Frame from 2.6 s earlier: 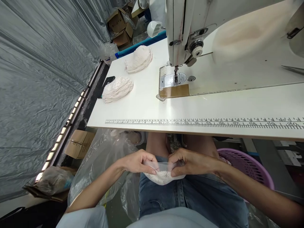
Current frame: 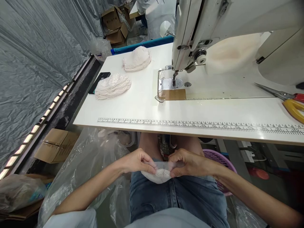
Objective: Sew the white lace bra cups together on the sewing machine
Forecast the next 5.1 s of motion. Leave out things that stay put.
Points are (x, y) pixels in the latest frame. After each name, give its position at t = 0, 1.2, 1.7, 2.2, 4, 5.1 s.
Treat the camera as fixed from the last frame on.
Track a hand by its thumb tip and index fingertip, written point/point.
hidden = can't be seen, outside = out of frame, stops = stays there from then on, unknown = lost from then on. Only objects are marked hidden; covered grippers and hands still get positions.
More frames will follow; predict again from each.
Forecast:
white lace bra cup with mesh lining: (159, 173) (204, 124) (193, 112) (183, 101) (181, 108) (184, 109)
white lace cup piece: (161, 174) hidden (239, 88) stops
right hand: (171, 177)/(170, 177) (204, 112)/(196, 111) unknown

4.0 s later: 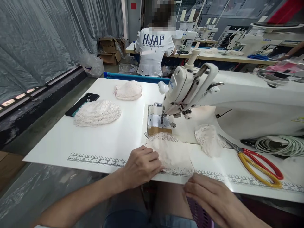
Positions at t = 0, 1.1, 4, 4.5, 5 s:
white lace bra cup with mesh lining: (171, 154) (173, 156) (166, 127) (166, 123) (165, 122)
left hand: (164, 166)/(157, 166) (160, 162)/(158, 165) (163, 144)/(164, 132) (163, 133)/(165, 124) (161, 125)/(164, 124)
right hand: (188, 190)/(181, 193) (205, 196)/(199, 197) unknown

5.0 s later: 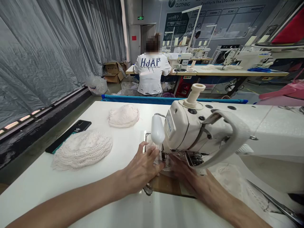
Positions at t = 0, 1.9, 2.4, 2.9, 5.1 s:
white lace bra cup with mesh lining: (165, 162) (151, 148) (130, 151) hidden hidden
white lace cup piece: (234, 184) (234, 184) (234, 184) (234, 184) (222, 182)
left hand: (159, 168)/(164, 165) (140, 158)/(140, 166) (124, 163)/(128, 172) unknown

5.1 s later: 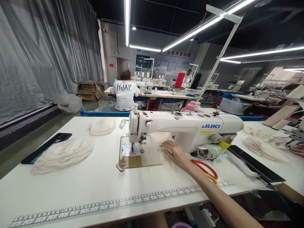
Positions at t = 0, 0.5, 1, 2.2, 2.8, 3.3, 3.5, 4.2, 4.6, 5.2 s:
white lace cup piece: (167, 158) (165, 176) outside outside outside outside outside outside outside outside
right hand: (164, 151)/(160, 151) (161, 166)/(161, 167) outside outside outside outside outside outside outside outside

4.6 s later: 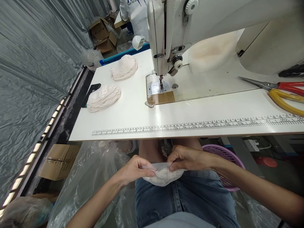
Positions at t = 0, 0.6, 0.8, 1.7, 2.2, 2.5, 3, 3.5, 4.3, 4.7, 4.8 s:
left hand: (157, 175)/(158, 173) (154, 173)/(155, 173) (155, 180)/(157, 175) (158, 175)/(158, 173) (158, 176)/(159, 173) (159, 173)/(158, 172) (158, 182)/(160, 175) (161, 179)/(163, 174) (161, 175)/(160, 173) (165, 176)/(164, 177) (165, 177)/(165, 178)
right hand: (168, 171)/(173, 175) (168, 173)/(170, 174) (168, 176)/(167, 177) (169, 172)/(171, 177) (172, 175)/(172, 177) (166, 172)/(172, 175) (171, 174)/(173, 180) (166, 177)/(167, 176) (166, 172)/(170, 177) (169, 176)/(172, 180) (170, 177)/(173, 181)

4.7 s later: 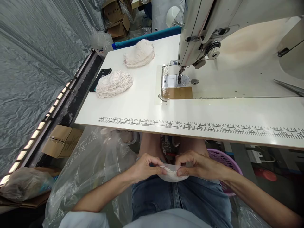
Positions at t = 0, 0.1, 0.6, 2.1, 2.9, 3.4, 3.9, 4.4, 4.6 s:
white lace bra cup with mesh lining: (172, 174) (171, 176) (173, 176) (175, 163) (173, 163) (173, 166) (173, 167) (170, 169) (171, 168)
white lace cup piece: (172, 172) (171, 174) (173, 175) (173, 158) (174, 161) (173, 164) (174, 165) (172, 168) (172, 168)
left hand: (171, 173)/(169, 173) (172, 174)/(170, 174) (171, 176)/(170, 176) (162, 156)/(167, 148) (173, 164)/(173, 161) (173, 160)/(171, 167) (172, 166)/(172, 170) (165, 169)/(169, 167) (165, 171)/(168, 167)
right hand: (176, 173)/(178, 177) (177, 174)/(179, 179) (176, 179)/(182, 181) (177, 155)/(178, 158) (181, 157)/(184, 161) (176, 165)/(179, 166) (179, 168)/(179, 168) (181, 166)/(182, 166) (180, 166)/(182, 166)

